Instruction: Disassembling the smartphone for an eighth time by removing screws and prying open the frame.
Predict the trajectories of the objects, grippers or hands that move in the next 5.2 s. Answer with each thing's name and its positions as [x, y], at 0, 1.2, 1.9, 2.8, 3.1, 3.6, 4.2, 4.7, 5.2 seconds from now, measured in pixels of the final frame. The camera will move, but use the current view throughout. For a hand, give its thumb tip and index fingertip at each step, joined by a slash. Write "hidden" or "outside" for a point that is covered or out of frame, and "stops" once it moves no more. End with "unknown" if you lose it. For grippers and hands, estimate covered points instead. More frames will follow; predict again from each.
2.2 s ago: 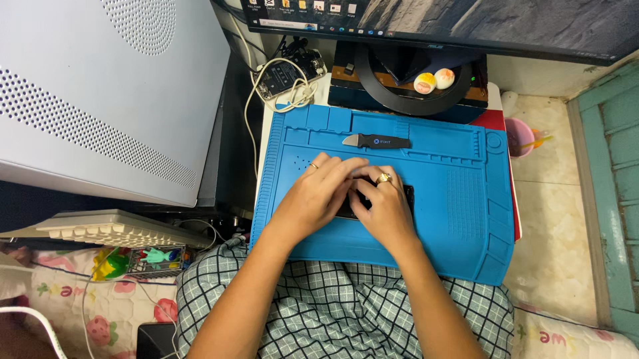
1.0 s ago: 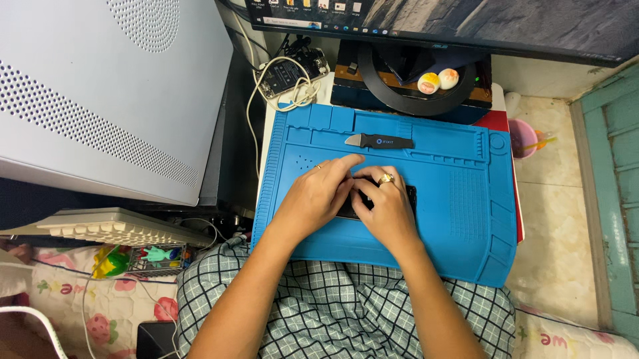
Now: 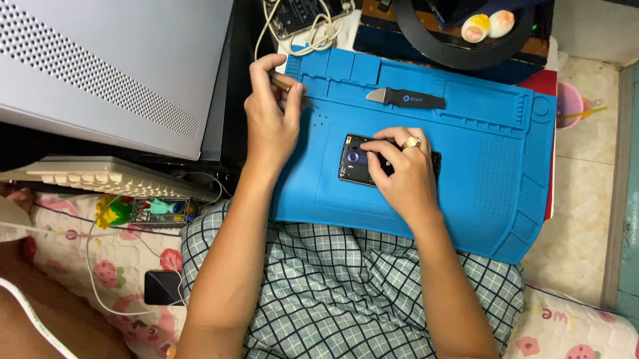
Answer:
brass precision screwdriver: [285, 86] [344, 120] [348, 123] [328, 111] [330, 113] hidden hidden hidden hidden
left hand: [297, 84]/[284, 62] [353, 117]/[346, 92] [357, 120]/[353, 96] [338, 109]/[339, 87] [342, 112]/[345, 90] [362, 121]/[386, 101] [363, 126]/[392, 109] [358, 120]/[379, 108] [357, 123]/[378, 112]

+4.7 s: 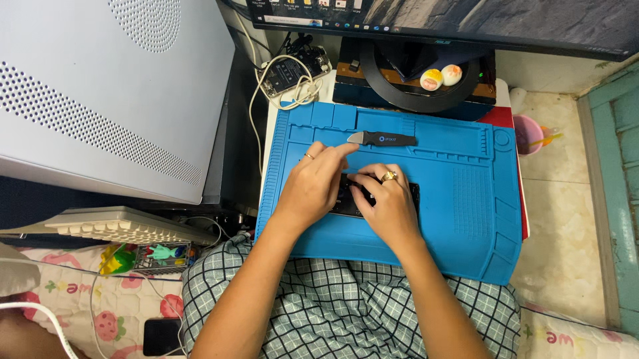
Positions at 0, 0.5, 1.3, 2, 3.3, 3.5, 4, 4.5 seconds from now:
brass precision screwdriver: hidden hidden hidden hidden [274, 136] [277, 139] [299, 148] [328, 162]
left hand: [340, 161]/[356, 150] [339, 164]/[355, 153] [339, 163]/[356, 152] [345, 164]/[362, 145] [281, 135]/[271, 115] [284, 137]/[277, 117] [310, 142]/[296, 123] [336, 156]/[327, 137]

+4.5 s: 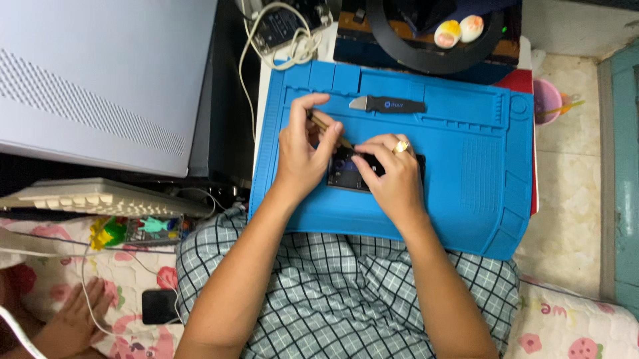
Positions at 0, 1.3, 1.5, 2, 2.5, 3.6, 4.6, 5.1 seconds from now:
brass precision screwdriver: [327, 130] [313, 122] [316, 123] hidden hidden hidden hidden hidden
left hand: [337, 122]/[327, 100] [324, 118]/[316, 93] [331, 123]/[326, 97] [340, 128]/[354, 107] [348, 135]/[355, 110] [344, 135]/[361, 115] [344, 129]/[356, 101] [344, 131]/[358, 101]
right hand: [353, 154]/[357, 151] [352, 157]/[350, 148] [353, 157]/[350, 147] [342, 162]/[341, 149] [346, 160]/[351, 155] [347, 161]/[354, 157] [346, 164]/[351, 146] [346, 164]/[352, 145]

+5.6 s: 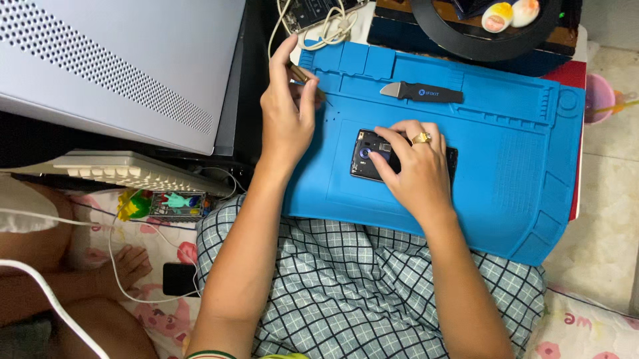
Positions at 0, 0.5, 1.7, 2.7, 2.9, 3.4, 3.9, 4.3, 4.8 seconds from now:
brass precision screwdriver: [304, 80] [320, 86] [363, 112] [377, 121] hidden hidden hidden hidden hidden
left hand: [310, 77]/[294, 39] [327, 84]/[310, 46] [372, 109]/[362, 72] [390, 123]/[392, 88] [406, 129]/[422, 105] [398, 121]/[425, 101] [400, 125]/[429, 106] [408, 132]/[435, 110] [402, 130]/[435, 112]
right hand: [372, 153]/[378, 130] [380, 146]/[383, 128] [387, 141]/[392, 145] [410, 139]/[399, 137] [396, 148]/[396, 141] [395, 140]/[399, 141] stops

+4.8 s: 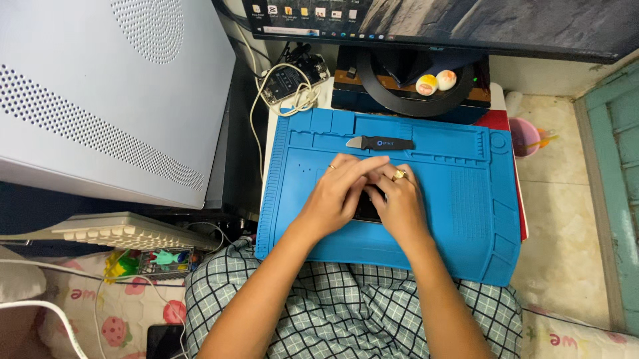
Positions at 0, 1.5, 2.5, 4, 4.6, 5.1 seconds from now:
brass precision screwdriver: hidden hidden [274, 139] hidden [316, 163] [316, 164]
left hand: [364, 176]/[387, 159] [365, 178]/[383, 158] [281, 141]/[263, 109] [349, 174]/[354, 145] [323, 161]/[316, 132] [325, 163]/[323, 145]
right hand: [365, 185]/[368, 185] [371, 187]/[372, 186] [354, 187]/[351, 184] [359, 186]/[361, 187] [341, 204]/[345, 183] [334, 220]/[343, 183]

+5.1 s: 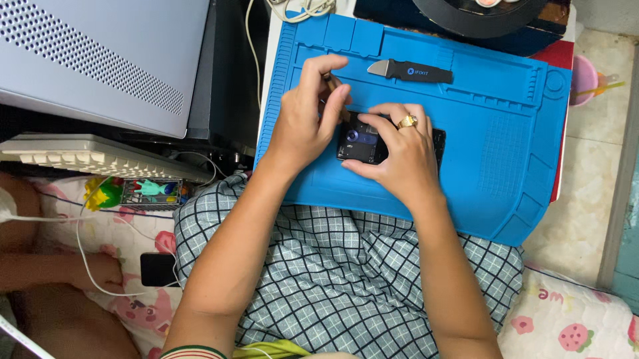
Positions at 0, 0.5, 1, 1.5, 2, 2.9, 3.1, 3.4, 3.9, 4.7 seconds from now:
brass precision screwdriver: [332, 91] [326, 92] [341, 101] hidden hidden hidden hidden hidden hidden [293, 79]
left hand: [345, 89]/[344, 64] [338, 87]/[338, 76] [355, 103]/[359, 92] [377, 125]/[364, 128] [365, 124]/[398, 110] [365, 116]/[390, 97] [361, 126]/[393, 100] [368, 114]/[390, 96] [364, 121]/[395, 104] [276, 62]/[290, 30]
right hand: [343, 163]/[360, 119] [345, 154]/[366, 117] [348, 153]/[366, 119] [348, 146]/[358, 138] [347, 143]/[358, 140] [347, 143]/[355, 137] [348, 141]/[356, 134] [347, 140]/[355, 137] [349, 142]/[358, 140] [359, 131]/[354, 125]

